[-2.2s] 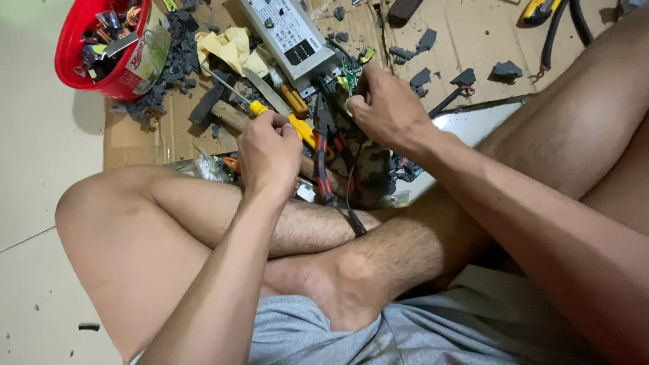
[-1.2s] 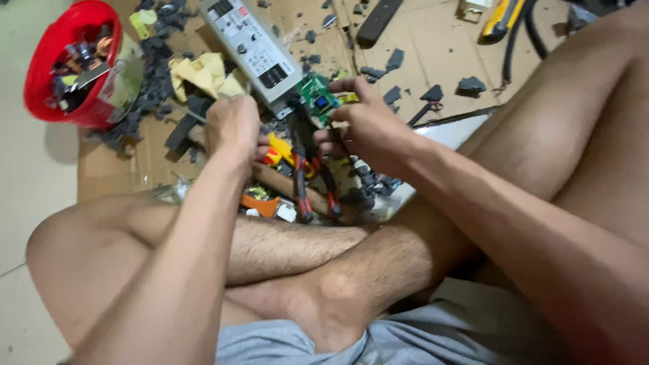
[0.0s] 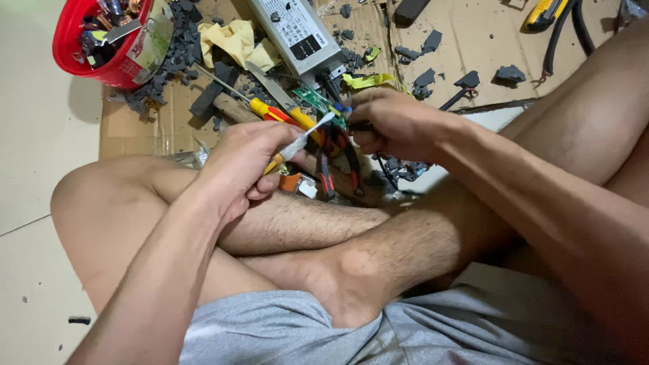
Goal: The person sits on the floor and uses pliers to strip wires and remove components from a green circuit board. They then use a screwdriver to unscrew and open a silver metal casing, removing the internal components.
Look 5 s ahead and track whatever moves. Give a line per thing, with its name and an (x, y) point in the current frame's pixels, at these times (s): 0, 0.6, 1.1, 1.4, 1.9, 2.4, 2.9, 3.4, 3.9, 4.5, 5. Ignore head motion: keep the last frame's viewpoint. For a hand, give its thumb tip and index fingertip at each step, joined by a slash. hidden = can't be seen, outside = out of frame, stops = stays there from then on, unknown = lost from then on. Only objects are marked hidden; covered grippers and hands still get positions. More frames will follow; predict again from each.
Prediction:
green circuit board: (324, 106) (325, 94) (320, 90) (322, 89) (324, 93) (343, 111) (362, 111) (365, 111) (372, 129) stops
screwdriver with taped amber handle: (291, 150) (294, 144) (294, 147) (295, 147) (297, 146) (326, 156) (321, 152) (323, 147) (331, 154) (334, 158) (321, 166)
left hand: (293, 135)/(303, 131) (299, 128)/(306, 127) (297, 135)/(305, 129) (297, 136)/(307, 130) (297, 135)/(307, 129) (320, 149)/(337, 157) (311, 151)/(326, 165) (317, 146)/(329, 148) (329, 150)/(331, 162) (335, 152)/(333, 167) (335, 150)/(334, 164)
right hand: (359, 114)/(340, 114) (333, 105)/(343, 111) (324, 109)/(344, 112) (328, 101)/(342, 110) (321, 115)/(340, 114) (334, 64)/(325, 111) (350, 58)/(339, 81) (361, 41)/(343, 74) (347, 62)/(346, 97) (349, 58)/(348, 98) (360, 62)/(359, 87)

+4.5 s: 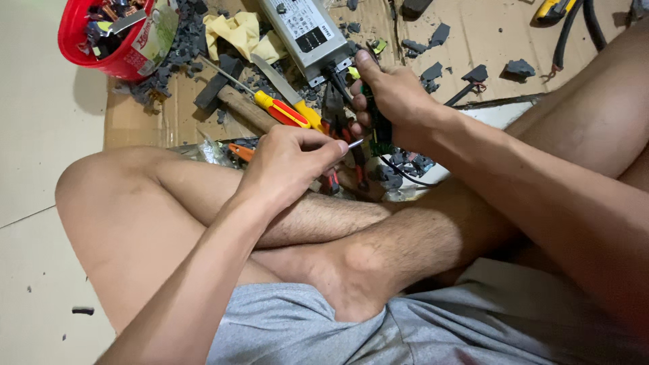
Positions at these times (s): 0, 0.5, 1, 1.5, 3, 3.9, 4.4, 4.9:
green circuit board: (379, 124) (382, 124) (388, 131) (393, 138) (378, 113) (382, 107) (379, 105) (376, 104)
screwdriver with taped amber handle: (343, 150) (329, 158) (321, 164) (359, 151) (322, 152) hidden hidden hidden
left hand: (343, 144)/(341, 159) (343, 143)/(343, 157) (344, 150)/(347, 160) (360, 145)/(360, 166) (344, 149)/(336, 138) (375, 133)/(362, 120) (370, 134)/(357, 139) (356, 120)/(349, 121)
right hand: (358, 50)/(357, 91) (369, 55)/(367, 80) (343, 40)/(376, 89) (371, 49)/(387, 88) (380, 42)/(367, 71) (398, 30)/(390, 72) (414, 20)/(404, 64) (391, 17)/(381, 69)

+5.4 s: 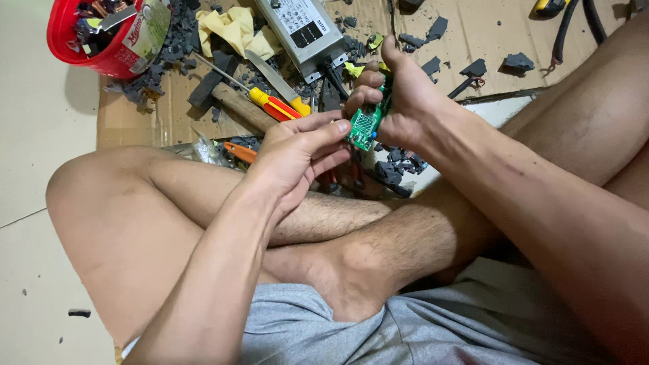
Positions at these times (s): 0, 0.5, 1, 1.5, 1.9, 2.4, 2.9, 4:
green circuit board: (369, 117) (368, 109) (378, 98) (366, 98) (374, 80) (387, 56) (385, 69) hidden
red and black pliers: (347, 172) (347, 172) (347, 172) (347, 172) (330, 104) (333, 132) (349, 115) (308, 131)
left hand: (347, 126)/(346, 113) (341, 120)/(337, 116) (300, 121)/(302, 121) (308, 145)/(308, 114) (360, 168)/(325, 136) (349, 133)/(346, 150) (361, 142)/(361, 152) (331, 136)/(336, 127)
right hand: (387, 36)/(377, 68) (391, 29)/(375, 63) (410, 28)/(379, 66) (378, 66)/(379, 66) (374, 36)/(370, 49) (409, 12)/(400, 27) (396, 20)/(396, 26) (350, 124)/(334, 102)

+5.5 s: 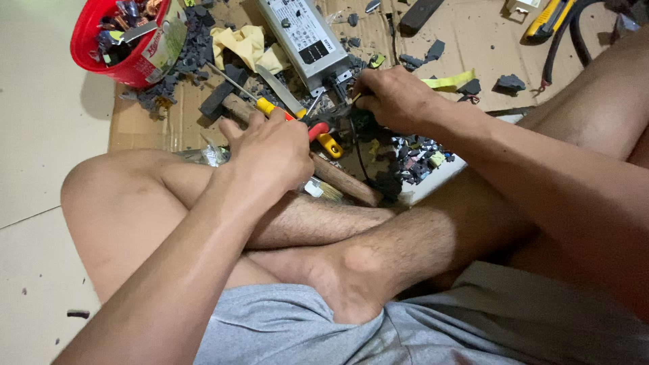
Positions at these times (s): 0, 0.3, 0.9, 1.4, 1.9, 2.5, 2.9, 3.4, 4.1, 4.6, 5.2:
green circuit board: (365, 122) (363, 126) (363, 128) (408, 88) (412, 92) (417, 95) (415, 91) (398, 99) (254, 33) outside (299, 39)
red and black pliers: (322, 129) (326, 133) (334, 135) (368, 125) (377, 133) (385, 137) (385, 135) (340, 118) (225, 119) (208, 118) (207, 118)
left hand: (293, 163)/(295, 155) (297, 155)/(301, 151) (318, 163)/(307, 131) (347, 151)/(341, 144) (368, 172)/(369, 183) (362, 175)/(356, 147) (381, 166)/(401, 160) (318, 151)/(320, 148) (238, 132)/(249, 114) (228, 137)/(228, 126) (234, 112)/(217, 107)
right hand: (361, 102)/(358, 95) (354, 107)/(358, 104) (348, 107)/(346, 106) (427, 39)/(417, 62) (436, 64)/(424, 78) (449, 52)/(445, 83) (439, 52)/(425, 76) (345, 54)/(342, 82) (305, 86)/(312, 95) outside (319, 6)/(314, 26)

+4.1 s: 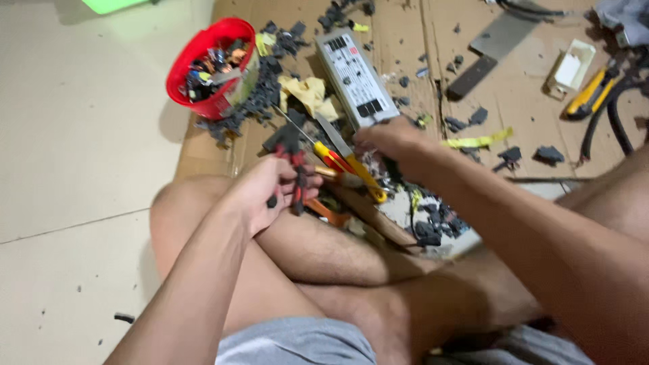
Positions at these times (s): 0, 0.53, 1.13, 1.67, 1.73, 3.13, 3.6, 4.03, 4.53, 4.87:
green circuit board: (334, 102) (245, 51) (364, 104) (379, 115) (383, 117) (406, 166) (481, 101) outside outside hidden
red and black pliers: (290, 162) (258, 157) (270, 159) (284, 159) (285, 158) (322, 165) (406, 145) (479, 123) (376, 177) (355, 180)
left hand: (298, 174)/(306, 157) (286, 176)/(287, 167) (299, 158)/(285, 152) (292, 173)/(293, 153) (292, 172)/(294, 153) (315, 184)/(312, 162) (368, 171)/(377, 160) (426, 156)/(422, 137) (357, 197)/(362, 178) (359, 183)/(354, 171)
right hand: (357, 138)/(361, 146) (219, 7)/(221, 38) (380, 76)/(373, 90) (407, 110)/(411, 118) (411, 111)/(415, 120) (399, 175)/(407, 177) (469, 106)/(475, 125) outside (458, 140)/(457, 148) (397, 183)/(417, 166)

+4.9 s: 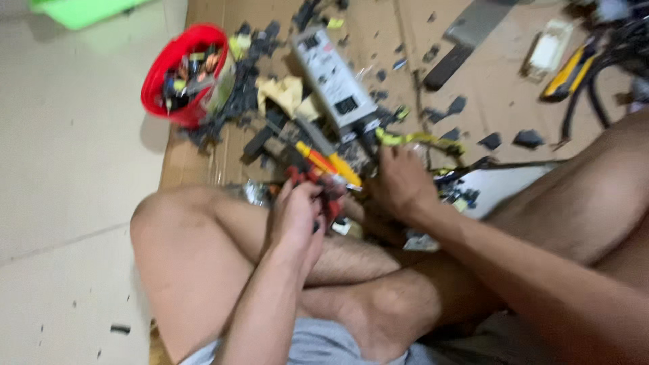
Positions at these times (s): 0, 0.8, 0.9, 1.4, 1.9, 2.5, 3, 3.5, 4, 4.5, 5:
screwdriver with taped amber handle: hidden (314, 189) (303, 186) (287, 175) (234, 155) (251, 156) (268, 165) (266, 165) (268, 163) stops
red and black pliers: (311, 188) (240, 148) (227, 146) (215, 168) stops
yellow and red screwdriver: (305, 150) (305, 150) (305, 150) (305, 150) (269, 149) (268, 159) (254, 157) stops
yellow-handled knife: (330, 153) (330, 153) (330, 153) (330, 153) (330, 153) (307, 162) stops
silver metal power supply casing: (334, 80) (334, 80) (334, 80) (334, 80) (334, 80) (334, 80) (317, 90) (326, 89) (333, 92) (342, 83) (347, 108)
left hand: (325, 188)/(319, 175) (265, 174)/(231, 159) (255, 173)/(220, 157) (277, 191)/(286, 175) (260, 167)/(255, 169) (264, 176)/(253, 169) (275, 181)/(266, 173) (274, 182)/(266, 171) (277, 181)/(268, 166) (276, 180)/(267, 163) (281, 181)/(273, 167)
right hand: (368, 183)/(386, 164) (333, 195)/(340, 186) (323, 200)/(331, 191) (325, 179)/(335, 166) (294, 198)/(299, 172) (320, 190)/(327, 178) (339, 150)/(357, 135) (363, 144)/(371, 145) (358, 144)/(386, 140) (394, 97)/(410, 136) (414, 103)/(409, 150)

